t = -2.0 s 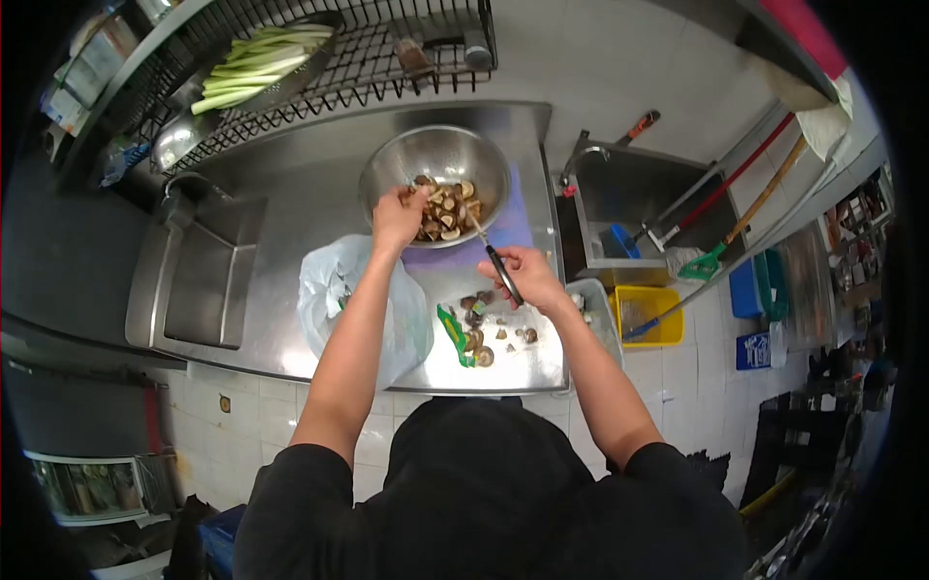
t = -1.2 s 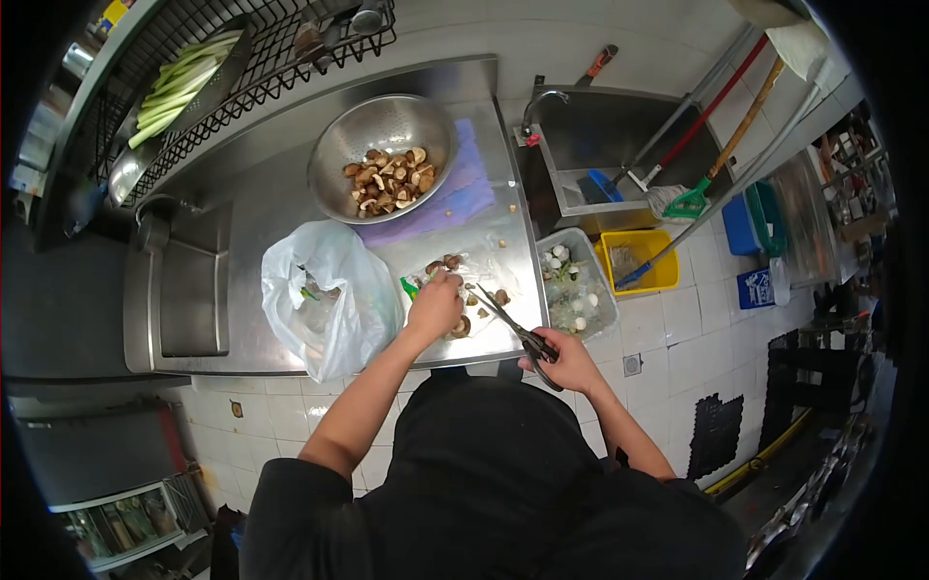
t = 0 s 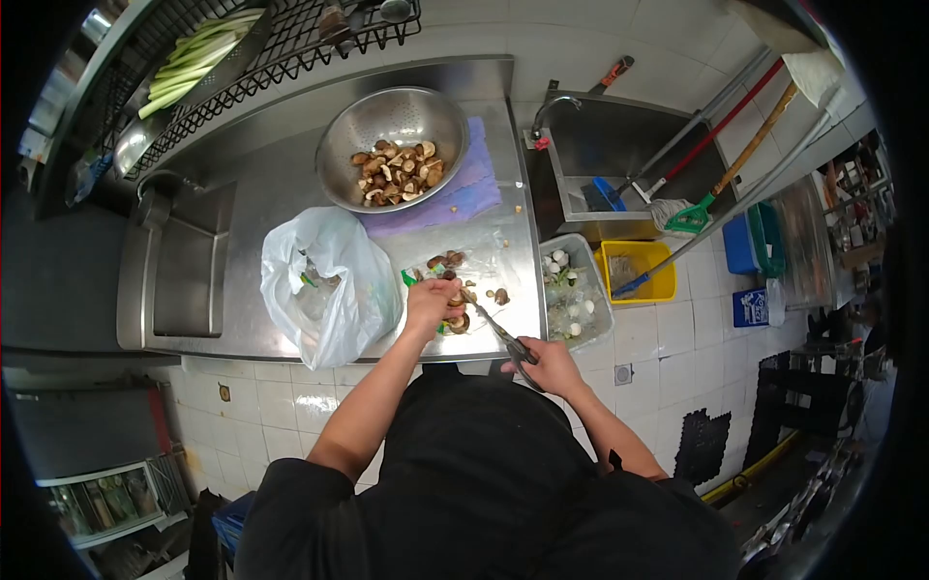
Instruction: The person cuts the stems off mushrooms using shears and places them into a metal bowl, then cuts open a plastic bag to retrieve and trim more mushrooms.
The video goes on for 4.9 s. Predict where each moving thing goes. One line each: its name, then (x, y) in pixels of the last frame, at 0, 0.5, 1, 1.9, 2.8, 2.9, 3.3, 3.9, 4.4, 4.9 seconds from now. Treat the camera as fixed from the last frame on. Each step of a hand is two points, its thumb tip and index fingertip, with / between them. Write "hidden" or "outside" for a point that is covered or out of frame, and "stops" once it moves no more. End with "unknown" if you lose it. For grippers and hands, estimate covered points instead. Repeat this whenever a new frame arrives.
black-handled kitchen shears: (501, 333) (495, 320) (436, 218) (512, 334) (509, 335) (512, 337) (508, 338) (494, 288) (512, 326) (506, 326)
brown shiitake mushroom: (459, 296) (459, 260) (374, 166) hidden hidden hidden hidden hidden hidden hidden
brown shiitake mushroom: hidden hidden (439, 302) (459, 285) (455, 290) (452, 287) (449, 284) hidden hidden hidden
brown shiitake mushroom: (457, 323) (457, 323) (457, 323) (457, 323) (457, 323) (457, 323) (457, 323) (457, 323) (451, 293) (453, 294)
left hand: (456, 280)/(457, 285) (461, 265)/(456, 247) (379, 160)/(367, 153) (458, 283)/(456, 278) (455, 279)/(459, 280) (453, 274)/(455, 276) (456, 279)/(454, 271) (433, 206)/(428, 200) (459, 293)/(459, 279) (449, 278)/(462, 286)
right hand: (512, 363)/(517, 343) (487, 342)/(490, 320) (424, 234)/(432, 229) (528, 363)/(533, 329) (522, 362)/(525, 334) (512, 364)/(516, 343) (503, 360)/(507, 343) (486, 309)/(489, 297) (510, 358)/(524, 328) (527, 356)/(529, 319)

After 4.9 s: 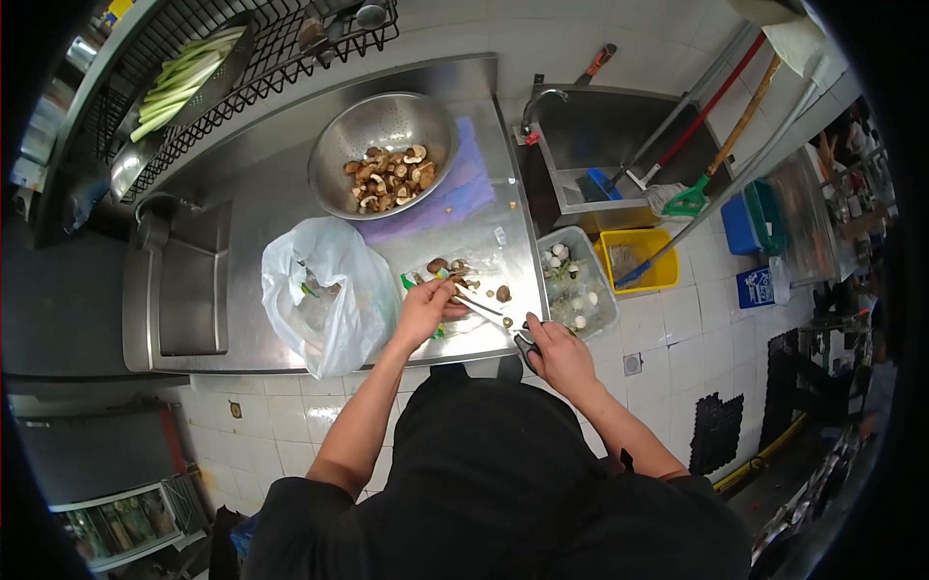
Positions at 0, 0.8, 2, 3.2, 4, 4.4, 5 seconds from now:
black-handled kitchen shears: (508, 322) (534, 362) (460, 226) (505, 331) (510, 334) (516, 332) (524, 326)
brown shiitake mushroom: (453, 294) (450, 300) (371, 193) hidden hidden hidden hidden
brown shiitake mushroom: (459, 267) (459, 267) (459, 267) (453, 296) (459, 297) (452, 297) (371, 142)
left hand: (448, 278)/(462, 286) (462, 292)/(449, 293) (384, 189)/(374, 183) (446, 284)/(454, 288) (457, 283)/(461, 275) (452, 283)/(451, 278) (456, 288)/(448, 292)
right hand: (531, 351)/(531, 314) (523, 372)/(529, 359) (447, 244)/(465, 235) (523, 353)/(524, 326) (512, 361)/(524, 344) (513, 357)/(529, 334) (521, 352)/(536, 337)

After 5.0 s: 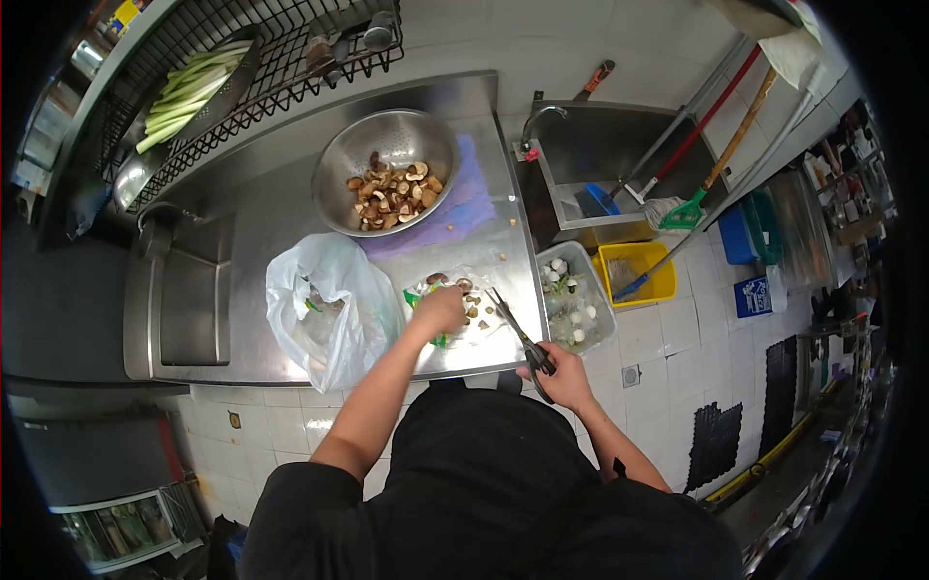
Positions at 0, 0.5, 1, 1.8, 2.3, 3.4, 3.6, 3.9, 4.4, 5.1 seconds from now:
black-handled kitchen shears: (524, 341) (525, 345) (505, 340) (535, 342) (518, 349) (505, 345) (503, 347) (514, 354) (499, 346) (512, 349)
brown shiitake mushroom: (463, 287) (470, 309) (464, 311) hidden hidden hidden hidden hidden hidden hidden
brown shiitake mushroom: (437, 280) (437, 280) (437, 280) (437, 280) (435, 276) (450, 318) (450, 320) (444, 316) (447, 299) (442, 303)
left hand: (457, 304)/(449, 308) (471, 288)/(471, 286) (458, 290)/(463, 296) (420, 221)/(432, 230) (442, 288)/(439, 273) (450, 299)/(459, 302) (451, 303)/(457, 307) (443, 302)/(449, 304) (440, 294)/(438, 293) (448, 296)/(433, 297)
right hand: (521, 366)/(536, 351) (525, 373)/(543, 345) (523, 367)/(527, 334) (527, 359)/(533, 346) (518, 374)/(525, 359) (528, 371)/(525, 337) (519, 371)/(524, 342) (509, 378)/(520, 366) (510, 374)/(517, 345) (504, 364)/(511, 359)

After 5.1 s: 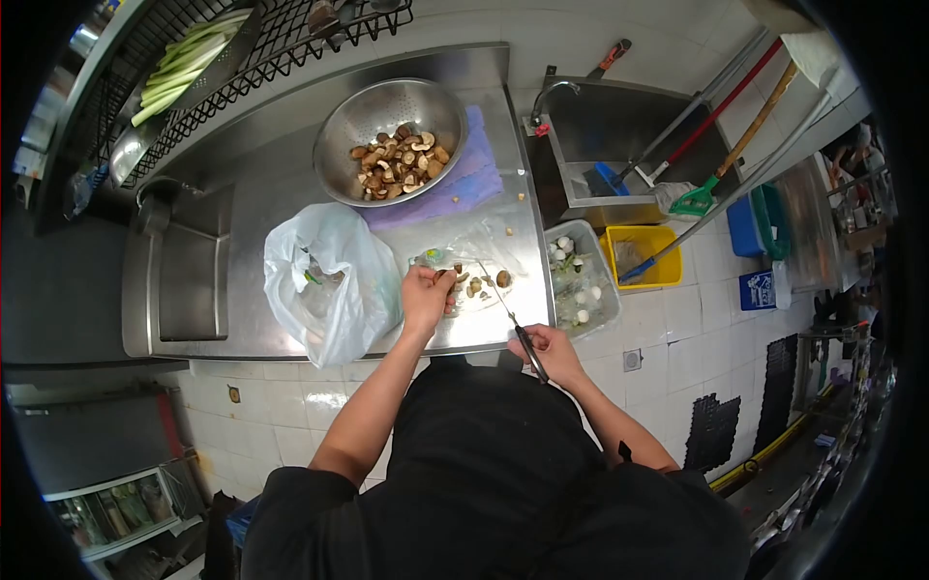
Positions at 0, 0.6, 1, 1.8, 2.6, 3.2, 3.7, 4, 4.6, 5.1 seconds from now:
black-handled kitchen shears: (517, 328) (531, 334) (550, 321) (516, 321) (532, 336) (519, 331) (516, 323) (516, 330) (527, 338) (528, 340)
brown shiitake mushroom: (504, 278) (504, 278) (512, 279) (472, 289) hidden hidden hidden hidden hidden hidden
brown shiitake mushroom: hidden (446, 291) (446, 291) (446, 291) (446, 291) (460, 287) (464, 289) (466, 297) hidden hidden
left hand: (452, 270)/(437, 270) (407, 179)/(417, 181) (506, 279)/(513, 259) (469, 270)/(476, 275) (389, 162)/(403, 173) (462, 290)/(461, 274) (464, 275)/(469, 273) (470, 278)/(473, 280) (385, 171)/(401, 166) (447, 281)/(443, 284)
right hand: (508, 343)/(515, 337) (519, 343)/(526, 338) (539, 333)/(545, 326) (531, 348)/(535, 321) (526, 353)/(533, 346) (522, 359)/(533, 332) (534, 351)/(538, 319) (531, 356)/(536, 330) (523, 358)/(531, 345) (518, 344)/(523, 336)

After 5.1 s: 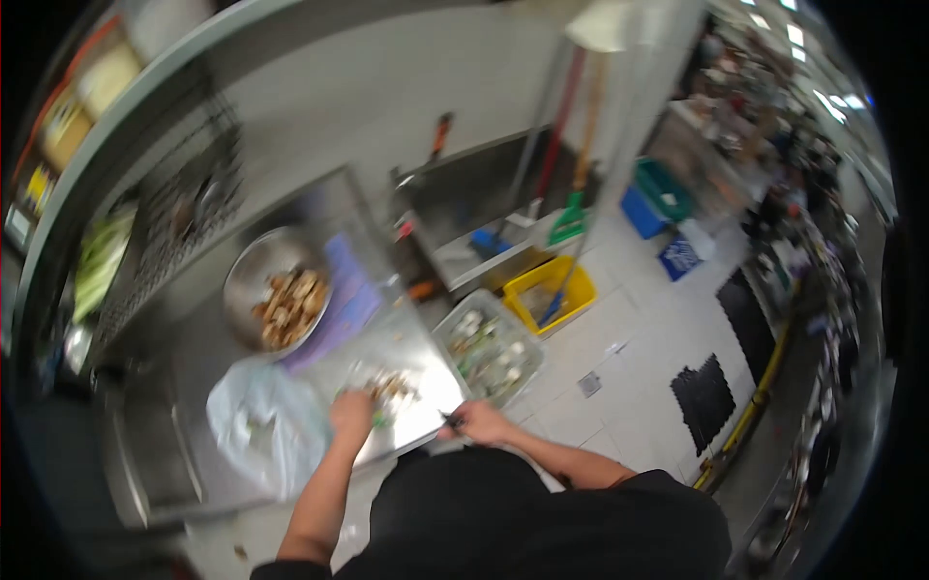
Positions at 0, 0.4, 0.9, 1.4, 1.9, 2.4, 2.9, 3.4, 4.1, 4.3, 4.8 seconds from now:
black-handled kitchen shears: (450, 420) (441, 415) (453, 411) (430, 410) (431, 427) (433, 403) (497, 395) (553, 385) (393, 391) (410, 399) (446, 389)
clear mushroom packet with green print: (386, 383) (386, 383) (386, 383) (386, 383) (386, 383) (386, 383) (441, 336) (470, 351) stops
brown shiitake mushroom: hidden hidden (392, 387) (378, 398) (370, 399) hidden hidden hidden hidden hidden hidden
left hand: (364, 397)/(363, 400) (353, 392)/(350, 385) (374, 379)/(384, 378) (371, 389)/(374, 388) (368, 392)/(369, 395) (316, 342)/(305, 328) (438, 352)/(434, 344) (446, 335)/(432, 323) (267, 408)/(250, 408) (224, 423)/(216, 425) (207, 450)/(202, 433)
right hand: (441, 428)/(446, 418) (436, 429)/(449, 423) (461, 431)/(462, 406) (456, 428)/(450, 399) (437, 437)/(437, 436) (432, 415)/(431, 414) unknown

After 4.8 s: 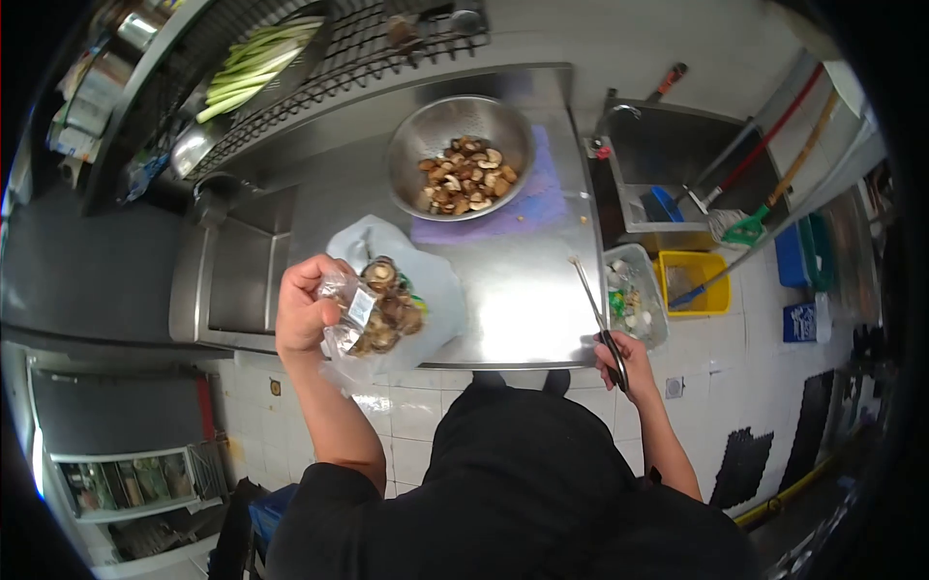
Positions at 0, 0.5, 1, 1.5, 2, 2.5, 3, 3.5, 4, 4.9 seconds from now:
black-handled kitchen shears: (604, 331) (623, 349) (581, 364) (559, 355) (543, 330) (558, 294) (521, 265) (579, 270) (570, 263) (571, 261)
clear mushroom packet with green print: (372, 312) (553, 322) (551, 314) (537, 308) (522, 302) (527, 308) (512, 301) (524, 304) (539, 294) (539, 294)
left hand: (345, 303)/(340, 279) (546, 311)/(541, 298) (544, 306)/(544, 304) unknown
right hand: (595, 343)/(594, 337) (618, 362)/(614, 356) (589, 375)/(577, 378) (568, 370)/(552, 362) (559, 333)/(542, 343) (545, 322)/(562, 300) (525, 291)/(538, 271) (580, 299)/(590, 279) (572, 290)/(581, 268) (577, 288)/(583, 269)

